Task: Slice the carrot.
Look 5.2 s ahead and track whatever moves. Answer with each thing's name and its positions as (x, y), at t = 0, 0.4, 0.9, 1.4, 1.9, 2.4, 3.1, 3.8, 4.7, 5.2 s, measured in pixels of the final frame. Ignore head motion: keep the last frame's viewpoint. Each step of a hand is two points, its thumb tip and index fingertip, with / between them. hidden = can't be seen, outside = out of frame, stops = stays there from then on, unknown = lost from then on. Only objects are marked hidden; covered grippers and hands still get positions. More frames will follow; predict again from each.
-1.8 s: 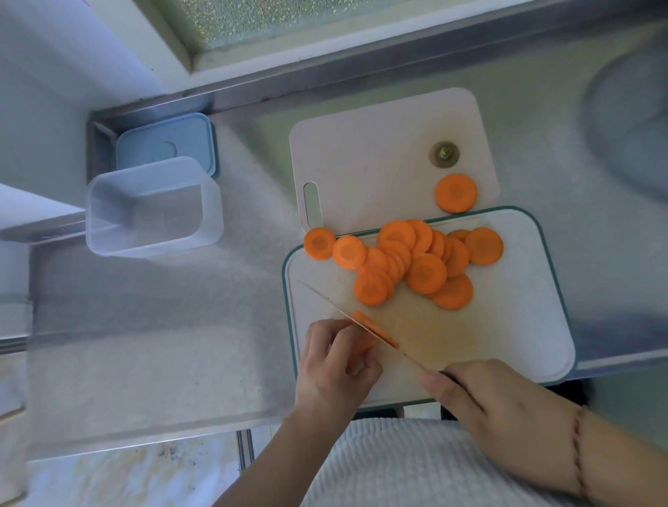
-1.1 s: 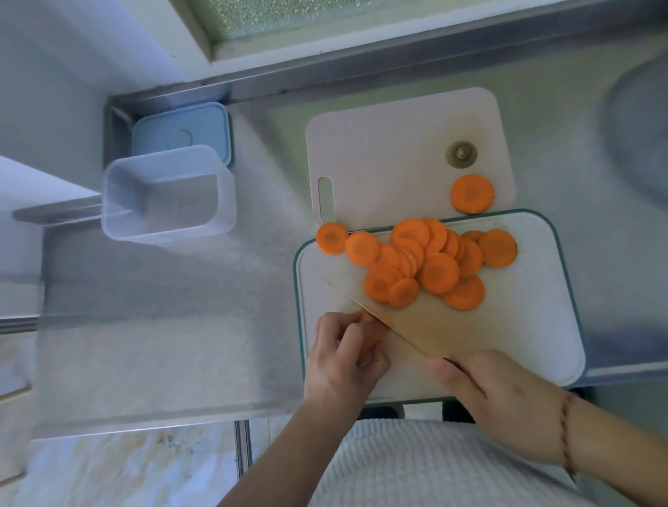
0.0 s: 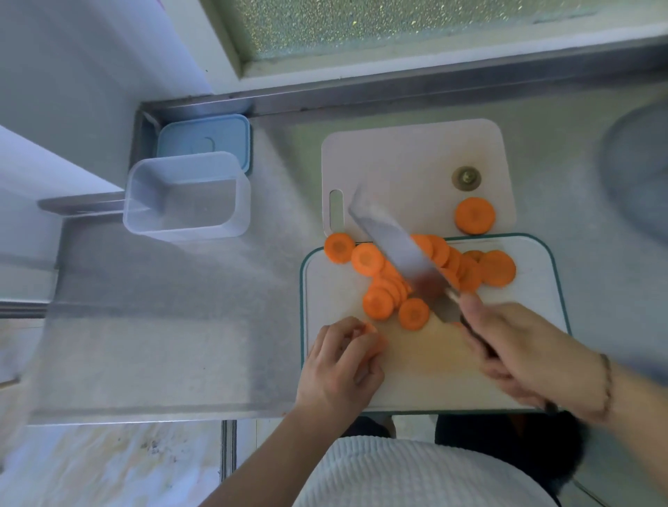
kitchen knife with black handle: (415, 267) (409, 365) (362, 323) (384, 334) (458, 270) (501, 294) (431, 366) (378, 340) (391, 355) (345, 309)
carrot with tapered tip: (371, 341) (367, 347) (369, 340) (370, 342) (376, 349) (376, 348) (374, 347) (362, 339) (362, 342) (355, 336)
left hand: (370, 352)/(376, 333) (368, 353)/(371, 333) (377, 353)/(370, 348) (374, 354)/(373, 343) (389, 342)/(379, 319) (421, 328)/(439, 307) (378, 365)/(379, 344) (355, 347)/(363, 340) (363, 351)/(364, 339) (371, 343)/(361, 339)
right hand: (455, 293)/(481, 350) (443, 392)/(461, 437) (390, 348)/(414, 389) (416, 363)/(449, 403) (498, 300)/(511, 356) (543, 324)/(552, 392) (451, 389)/(482, 432) (408, 368)/(434, 413) (439, 396)/(451, 431) (366, 330)/(383, 374)

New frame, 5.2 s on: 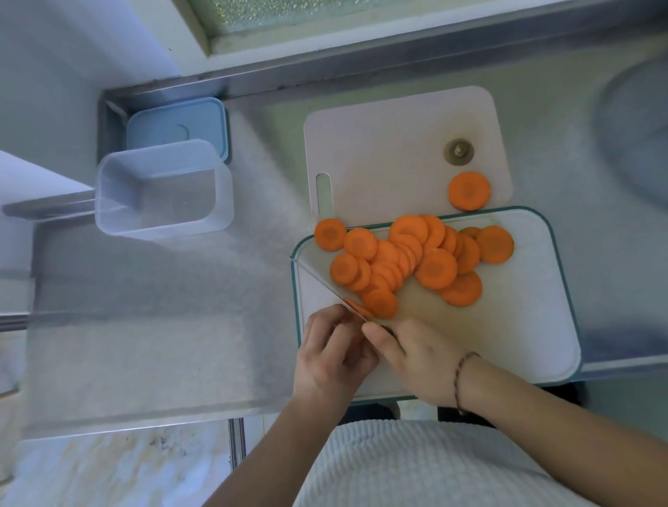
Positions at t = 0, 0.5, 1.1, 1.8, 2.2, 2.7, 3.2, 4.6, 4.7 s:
kitchen knife with black handle: (340, 299) (373, 334) (333, 297) (376, 344) (372, 337) (334, 297) (366, 345) (327, 317) (316, 304)
carrot with tapered tip: (353, 325) (354, 338) (350, 336) (349, 337) (350, 339) (346, 335) (345, 339) (341, 340) (339, 335)
left hand: (369, 331)/(359, 328) (358, 335)/(351, 330) (374, 335)/(357, 330) (354, 340)/(348, 330) (353, 339)/(348, 330) (354, 335)/(346, 327) (348, 341)/(341, 337) (352, 339)/(341, 340) (358, 339)/(343, 342)
right hand: (363, 321)/(384, 362) (418, 371)/(446, 406) (355, 317)/(366, 352) (429, 387)/(450, 418) (407, 363)/(436, 409) (351, 312)/(360, 351) (414, 386)/(437, 420) (356, 342)/(372, 376) (339, 330)/(353, 363)

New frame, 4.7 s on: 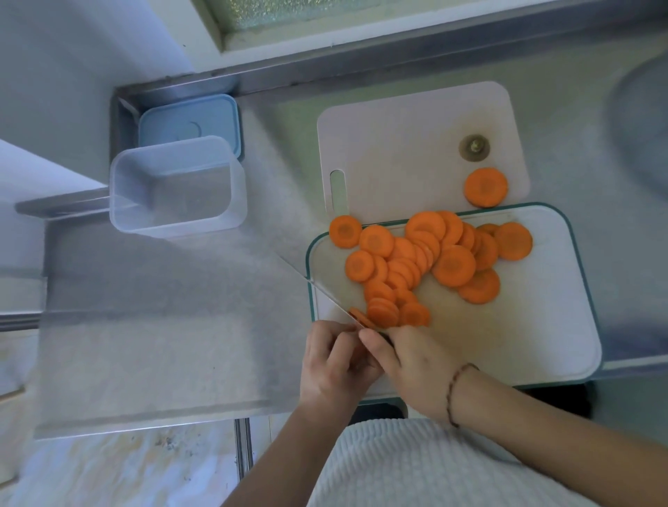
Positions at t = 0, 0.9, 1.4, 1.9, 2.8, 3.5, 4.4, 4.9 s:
kitchen knife with black handle: (334, 301) (378, 351) (346, 323) (346, 295) (329, 309) (369, 351) (336, 304) (361, 348)
carrot with tapered tip: (356, 332) (355, 344) (353, 340) (355, 345) (350, 340) (355, 344) (355, 340) (352, 347)
left hand: (376, 337)/(361, 339) (355, 348)/(352, 345) (358, 341)/(349, 343) (358, 350)/(355, 336) (361, 349)/(351, 345) (355, 345)/(352, 343) (360, 347)/(353, 339) (351, 350)/(350, 343)
right hand: (361, 327)/(371, 361) (429, 389)/(457, 425) (380, 347)/(393, 383) (386, 327)/(408, 379) (356, 327)/(381, 372) (426, 394)/(449, 425) (365, 331)/(397, 369) (409, 387)/(443, 420)

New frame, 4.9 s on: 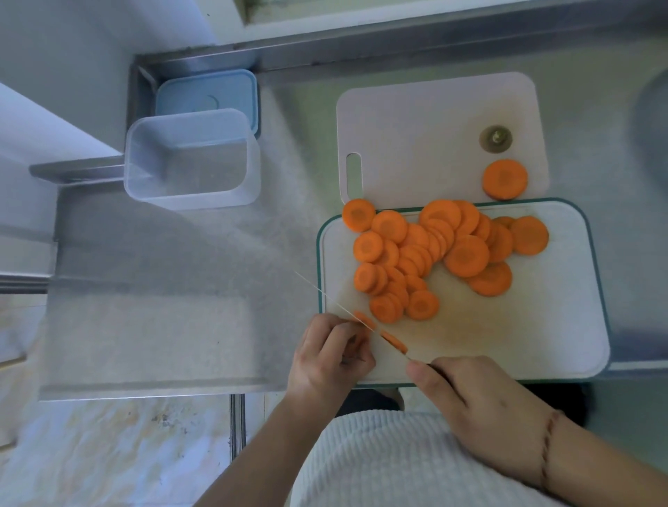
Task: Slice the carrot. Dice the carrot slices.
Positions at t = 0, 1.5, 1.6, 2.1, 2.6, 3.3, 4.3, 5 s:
kitchen knife with black handle: (371, 328) (359, 331) (343, 317) (359, 310) (361, 337) (468, 286) outside (659, 242)
carrot with tapered tip: (358, 330) (354, 332) (351, 330) (356, 330) (354, 332) (347, 322) (470, 155) (470, 155)
left hand: (356, 334)/(357, 326) (352, 334)/(351, 333) (355, 331)/(351, 331) (354, 336)/(352, 332) (348, 337)/(345, 345) (349, 334)/(352, 317) (528, 270)/(511, 223) (543, 232)/(531, 226)
right hand: (419, 367)/(447, 405) (408, 367)/(430, 400) (386, 347)/(407, 385) (397, 347)/(425, 386) (410, 371)/(430, 407) (516, 321)/(539, 381) outside outside

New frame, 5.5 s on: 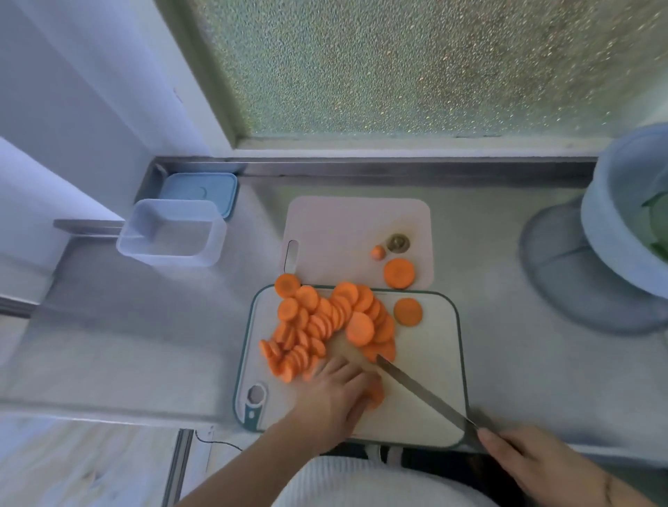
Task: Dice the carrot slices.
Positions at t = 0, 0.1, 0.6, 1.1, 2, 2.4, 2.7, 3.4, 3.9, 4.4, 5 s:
kitchen knife with black handle: (433, 402) (431, 409) (414, 376) (409, 388) (400, 416) (395, 409) (400, 419) (372, 390) (395, 409) (371, 385) (370, 400)
round carrot slice: (373, 394) (372, 397) (360, 393) (362, 395) (369, 390) (366, 390) (365, 387) (364, 381) (368, 378) (368, 377) (364, 382)
left hand: (368, 398)/(374, 385) (367, 398)/(371, 384) (321, 390)/(313, 343) (361, 420)/(358, 392) (366, 403)/(371, 391) (362, 400)/(363, 394) (363, 396)/(365, 390) (364, 397)/(366, 389) (364, 395)/(367, 392) (363, 394)/(366, 392) (357, 395)/(362, 393)
right hand: (482, 424)/(487, 461) (478, 425)/(493, 462) (442, 386)/(485, 416) (439, 411)/(471, 446) (435, 437)/(441, 480) (422, 426)/(453, 473) (428, 446)/(460, 493) (395, 422)/(422, 470) (423, 436)/(461, 489) (395, 413)/(429, 460) (397, 431)/(422, 482)

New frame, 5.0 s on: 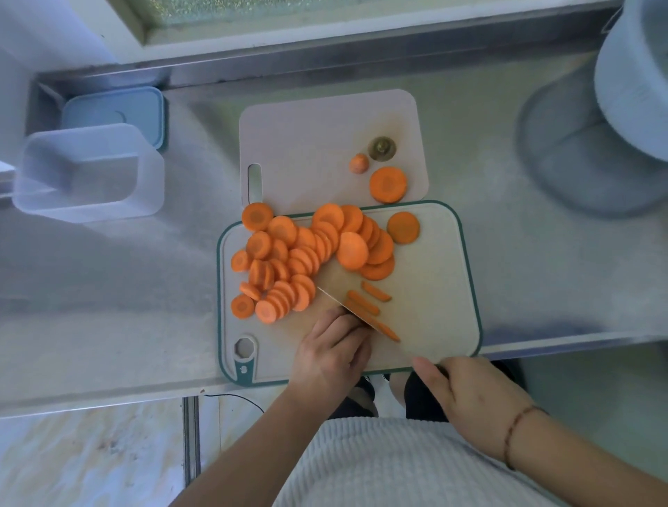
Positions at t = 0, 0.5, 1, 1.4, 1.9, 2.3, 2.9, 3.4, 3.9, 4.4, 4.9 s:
kitchen knife with black handle: (378, 330) (433, 345) (466, 316) (483, 305) (480, 310) (469, 314) (453, 322) (439, 340) (439, 355) (417, 327) (424, 342)
round carrot slice: (366, 312) (362, 315) (379, 317) (399, 309) (377, 321) (379, 322) (401, 313) (403, 326) (403, 322) (401, 322) (394, 313)
left hand: (361, 326)/(365, 324) (340, 308)/(343, 293) (367, 329)/(368, 302) (389, 310)/(394, 307) (378, 288)/(383, 289) (385, 315)/(384, 289) (406, 338)/(395, 306) (401, 336)/(399, 309) (394, 333)/(399, 322) (395, 330)/(397, 321) (393, 326)/(392, 329)
right hand: (417, 357)/(445, 401) (474, 370)/(521, 407) (518, 356)/(546, 417) (530, 347)/(548, 399) (531, 355)/(541, 409) (519, 358)/(537, 411) (496, 361)/(524, 405) (478, 379)/(505, 423) (487, 398)/(511, 440) (456, 355)/(479, 401) (466, 370)/(491, 417)

